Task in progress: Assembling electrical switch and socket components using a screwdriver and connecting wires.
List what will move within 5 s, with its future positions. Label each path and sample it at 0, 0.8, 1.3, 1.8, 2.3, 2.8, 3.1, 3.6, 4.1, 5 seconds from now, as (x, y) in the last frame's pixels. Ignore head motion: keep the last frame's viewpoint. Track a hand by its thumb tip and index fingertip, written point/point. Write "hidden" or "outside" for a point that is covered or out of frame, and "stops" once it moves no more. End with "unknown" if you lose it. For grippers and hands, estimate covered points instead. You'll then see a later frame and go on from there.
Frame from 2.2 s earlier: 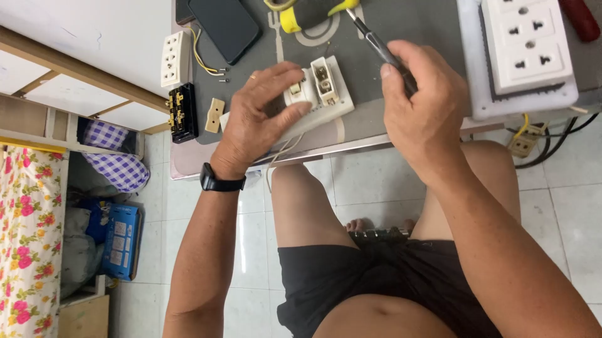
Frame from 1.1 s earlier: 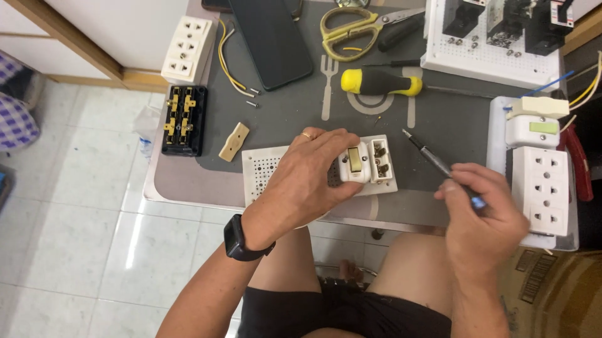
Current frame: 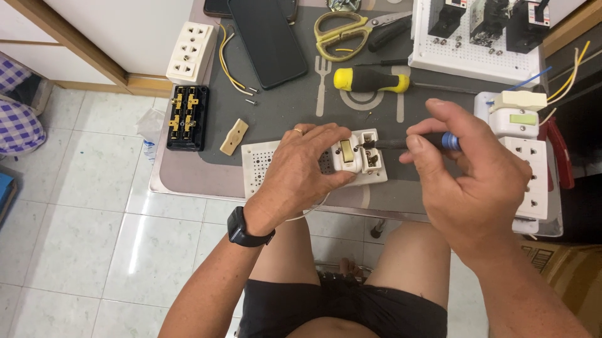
dark precision screwdriver with blue cap: (404, 144) (399, 130) (381, 121) (377, 126) (376, 134) (364, 150) (388, 146) (452, 183) (466, 193) hidden
white perforated mounting board with fuse holder: (320, 163) (320, 163) (320, 165) (319, 166) (319, 167) (319, 168) (320, 169) (337, 176) (361, 200) (364, 203)
white switch with pale yellow rocker: (346, 152) (346, 153) (344, 155) (344, 156) (343, 157) (345, 158) (344, 158) (353, 155) (361, 159) (374, 160)
left hand: (350, 178)/(348, 132) (351, 177)/(350, 136) (349, 180)/(347, 137) (349, 182)/(347, 139) (349, 184)/(348, 138) (349, 185)/(347, 141) (351, 182)/(347, 141) (356, 193)/(347, 137) (350, 185)/(355, 140) (349, 170)/(369, 145)
right hand: (415, 134)/(430, 105) (403, 102)/(407, 81) (366, 95)/(386, 90) (386, 108)/(365, 71) (366, 110)/(380, 92) (364, 114)/(357, 97) (393, 108)/(397, 75) (483, 164)/(500, 141) (497, 182)/(518, 160) (355, 269)/(366, 242)

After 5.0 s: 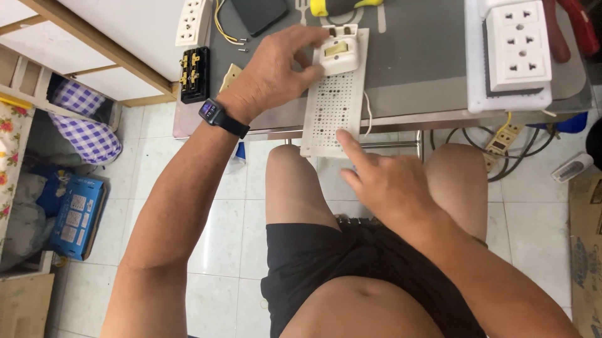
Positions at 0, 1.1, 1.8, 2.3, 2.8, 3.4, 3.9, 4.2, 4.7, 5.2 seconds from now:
dark precision screwdriver with blue cap: hidden (403, 141) (411, 134) (421, 127) (434, 122) (440, 124) (443, 129) (433, 134) (463, 83) (415, 57)
white perforated mounting board with fuse holder: (336, 99) (350, 90) (356, 87) (360, 82) (367, 80) (371, 86) (372, 88) (366, 94) (368, 93) (371, 95)
white switch with pale yellow rocker: (338, 54) (340, 45) (346, 46) (349, 38) (354, 44) (353, 51) (355, 50) (355, 61) stops
left hand: (317, 69)/(328, 39) (326, 58)/(338, 26) (326, 58)/(318, 53) (338, 44)/(374, 21) (332, 33)/(371, 35) (340, 49)/(369, 43) (343, 43)/(361, 46) (334, 49)/(363, 52) (342, 65)/(378, 52) (338, 41)/(379, 50)
right hand: (344, 170)/(343, 135) (405, 130)/(374, 107) (411, 128)/(376, 102) (418, 122)/(382, 95) (428, 118)/(393, 89) (422, 117)/(398, 91) (422, 122)/(405, 99) (410, 127)/(399, 105) (476, 66)/(491, 40) (431, 41)/(428, 29)

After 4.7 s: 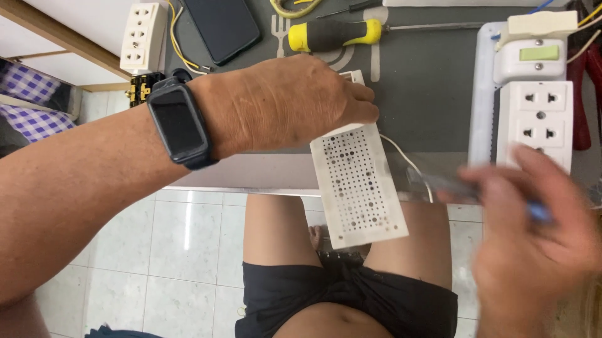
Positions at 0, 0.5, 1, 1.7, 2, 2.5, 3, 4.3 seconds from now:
dark precision screwdriver with blue cap: (470, 192) (415, 137) (416, 132) (428, 155) (429, 159) (424, 155) (423, 157) (430, 171)
white perforated mounting board with fuse holder: (355, 167) (358, 173) (362, 173) (367, 172) stops
left hand: (324, 129)/(370, 117) (320, 103)/(371, 117) (327, 108)/(370, 118) (331, 109)/(378, 121) (325, 106)/(378, 123) (325, 106)/(374, 125) (325, 106)/(374, 122) (341, 110)/(379, 119)
right hand: (490, 175)/(513, 149) (436, 125)/(434, 103) (443, 109)/(440, 86) (461, 141)/(463, 118) (464, 147)/(466, 126) (456, 143)/(459, 123) (458, 145)/(460, 125) (469, 161)/(469, 143)

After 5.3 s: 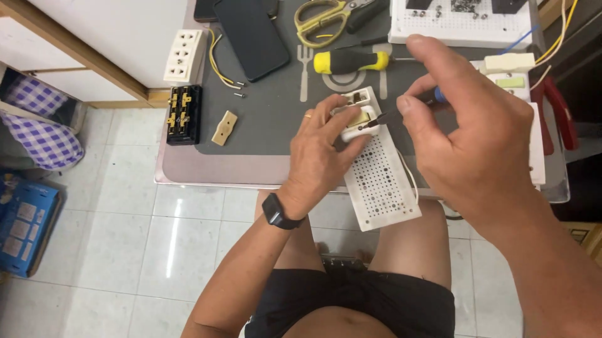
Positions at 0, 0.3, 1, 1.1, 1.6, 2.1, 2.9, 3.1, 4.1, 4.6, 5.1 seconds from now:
dark precision screwdriver with blue cap: (393, 114) (382, 117) (366, 119) (363, 118) (363, 117) (363, 116) (360, 119) (360, 120) (360, 119) (366, 105) (358, 119)
white switch with pale yellow rocker: (359, 122) (359, 120) (356, 122) (356, 121) (350, 126) (354, 122) (344, 133) (354, 124) stops
right hand: (408, 93)/(410, 46) (397, 96)/(395, 51) (379, 113)/(342, 79) (377, 112)/(337, 81) (353, 83)/(351, 89) (348, 89)/(410, 84) (360, 99)/(371, 90) (377, 90)/(404, 100) (355, 100)/(400, 84) (356, 106)/(401, 82) (354, 96)/(400, 86)

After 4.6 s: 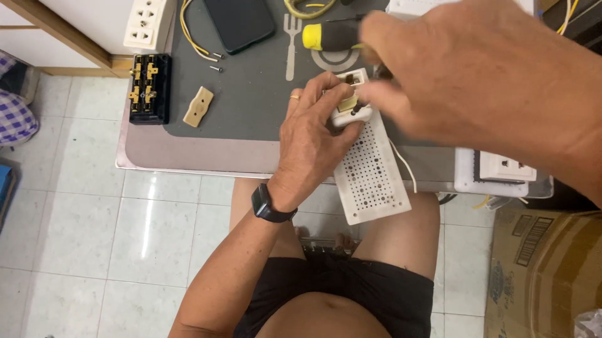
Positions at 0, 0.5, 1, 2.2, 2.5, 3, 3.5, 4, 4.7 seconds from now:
dark precision screwdriver with blue cap: (369, 90) (360, 105) (366, 101) (372, 96) (357, 110) (376, 90) (374, 92) (375, 93) (362, 103)
left hand: (355, 124)/(356, 98) (353, 124)/(357, 93) (355, 124)/(357, 100) (349, 129)/(348, 105) (351, 127)/(345, 102) (354, 127)/(346, 103) (336, 140)/(346, 104) (348, 133)/(346, 102) (342, 129)/(343, 103)
right hand: (358, 90)/(411, 66) (356, 79)/(410, 70) (360, 84)/(423, 68) (368, 86)/(424, 73) (344, 84)/(390, 69) (378, 79)/(411, 66) (391, 94)/(386, 66) (387, 96)/(394, 78) (356, 91)/(397, 73)

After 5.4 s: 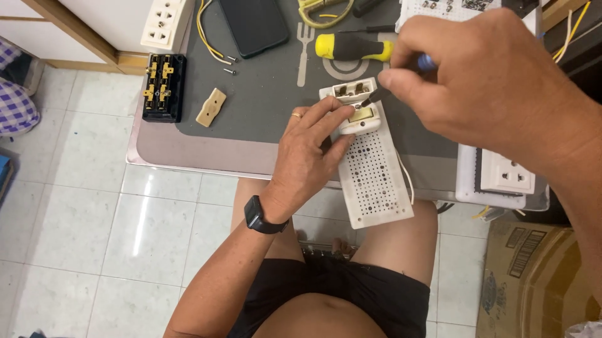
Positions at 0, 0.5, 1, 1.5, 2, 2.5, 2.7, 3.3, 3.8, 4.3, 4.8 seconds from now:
dark precision screwdriver with blue cap: (384, 88) (385, 89) (373, 90) (367, 101) (374, 90) (374, 77) (372, 90) (369, 92) (374, 94) (376, 91) (370, 91)
left hand: (350, 136)/(351, 109) (350, 138)/(352, 110) (350, 138)/(352, 112) (352, 137)/(354, 113) (353, 136)/(356, 111) (351, 139)/(349, 103) (348, 139)/(340, 112) (357, 146)/(331, 79) (360, 138)/(335, 82) stops
right hand: (389, 73)/(412, 74) (394, 73)/(411, 74) (385, 70)/(426, 58) (357, 68)/(414, 60) (381, 69)/(424, 58) (373, 72)/(378, 46) (358, 63)/(428, 59) (379, 66)/(390, 61) (372, 70)/(419, 65) (390, 72)/(399, 58) (366, 65)/(408, 52)

